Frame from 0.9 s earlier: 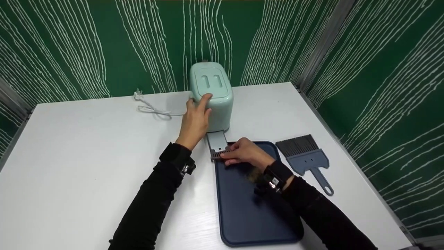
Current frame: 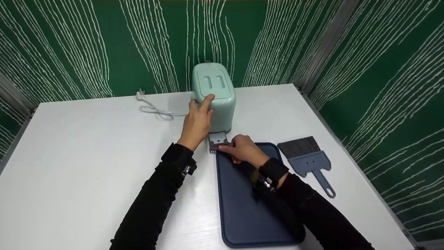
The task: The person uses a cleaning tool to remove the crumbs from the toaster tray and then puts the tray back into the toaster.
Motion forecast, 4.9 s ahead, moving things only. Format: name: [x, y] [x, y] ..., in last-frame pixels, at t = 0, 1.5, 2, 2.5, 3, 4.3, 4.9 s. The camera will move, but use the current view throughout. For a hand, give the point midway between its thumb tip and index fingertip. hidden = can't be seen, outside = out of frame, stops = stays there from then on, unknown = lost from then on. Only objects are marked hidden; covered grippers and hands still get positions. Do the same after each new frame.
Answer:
right hand: [234, 151] [234, 141] [234, 140] stops

